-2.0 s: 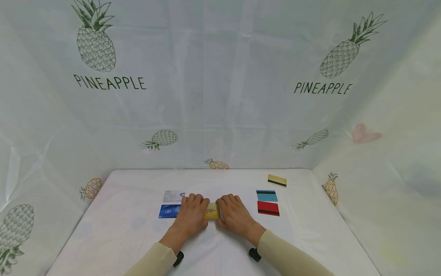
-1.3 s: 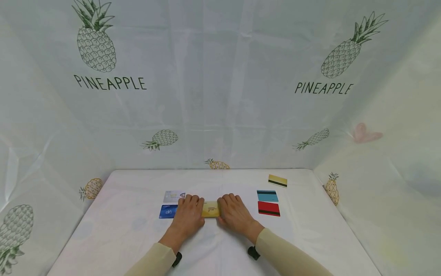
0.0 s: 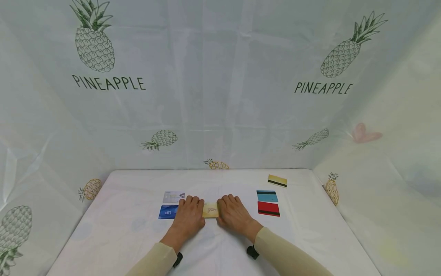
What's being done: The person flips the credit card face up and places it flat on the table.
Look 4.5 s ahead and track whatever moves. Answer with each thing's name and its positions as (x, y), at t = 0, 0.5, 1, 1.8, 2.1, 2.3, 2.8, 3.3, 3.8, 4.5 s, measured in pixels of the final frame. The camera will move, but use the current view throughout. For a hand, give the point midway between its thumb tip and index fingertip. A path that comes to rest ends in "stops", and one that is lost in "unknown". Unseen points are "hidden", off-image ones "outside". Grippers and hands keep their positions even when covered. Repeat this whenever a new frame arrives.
gold credit card: (209, 210) (209, 210) (209, 210) (208, 207) (205, 202) (205, 199) stops
left hand: (202, 212) (202, 212) (203, 215) (211, 228) (210, 224) (210, 222) stops
right hand: (219, 213) (219, 213) (219, 216) (214, 219) (212, 214) (211, 211) (211, 209) (211, 210) (214, 213) (251, 223)

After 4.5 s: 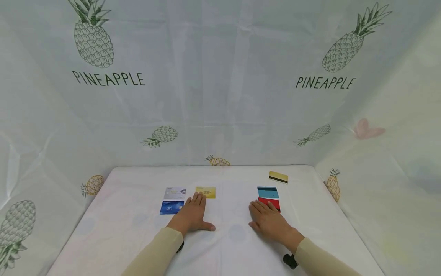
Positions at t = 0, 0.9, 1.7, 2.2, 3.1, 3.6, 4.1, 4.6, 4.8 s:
red and white credit card: (269, 205) (255, 206) (232, 210) (217, 213) (213, 215) stops
right hand: (252, 219) (259, 222) (234, 226) (219, 229) (219, 220) stops

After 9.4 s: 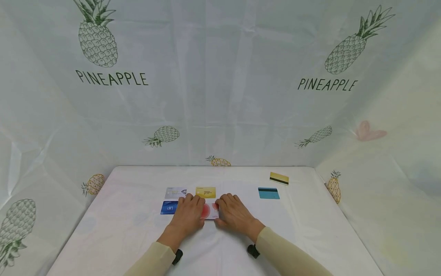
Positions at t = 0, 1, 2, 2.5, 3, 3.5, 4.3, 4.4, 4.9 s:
left hand: (204, 215) (203, 215) (202, 215) (202, 216) (205, 226) stops
right hand: (217, 214) (216, 214) (216, 216) (215, 216) (215, 221) (214, 223) unknown

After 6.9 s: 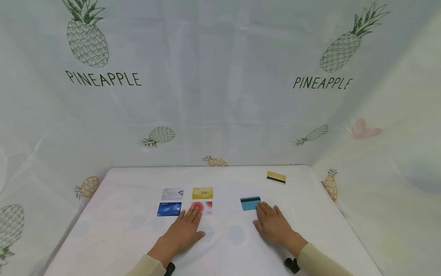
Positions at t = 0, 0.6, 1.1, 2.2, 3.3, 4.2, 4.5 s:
teal credit card: (252, 203) (241, 211) (227, 219) (220, 226) stops
left hand: (204, 227) (214, 232) (231, 244) (216, 230) (216, 231) (215, 227) (217, 226)
right hand: (258, 217) (247, 226) (234, 235) (226, 231) stops

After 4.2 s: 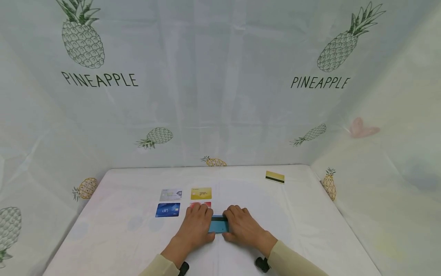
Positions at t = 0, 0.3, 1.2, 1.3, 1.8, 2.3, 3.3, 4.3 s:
teal credit card: (218, 225) (219, 224) (221, 221) (222, 221) (220, 221) (219, 220) (231, 209) (236, 205)
left hand: (214, 228) (215, 227) (222, 224) (223, 225) (220, 224) (217, 223) (222, 212) (227, 209)
right hand: (224, 228) (224, 228) (222, 226) (222, 226) (224, 224) (226, 222) (241, 213) (245, 209)

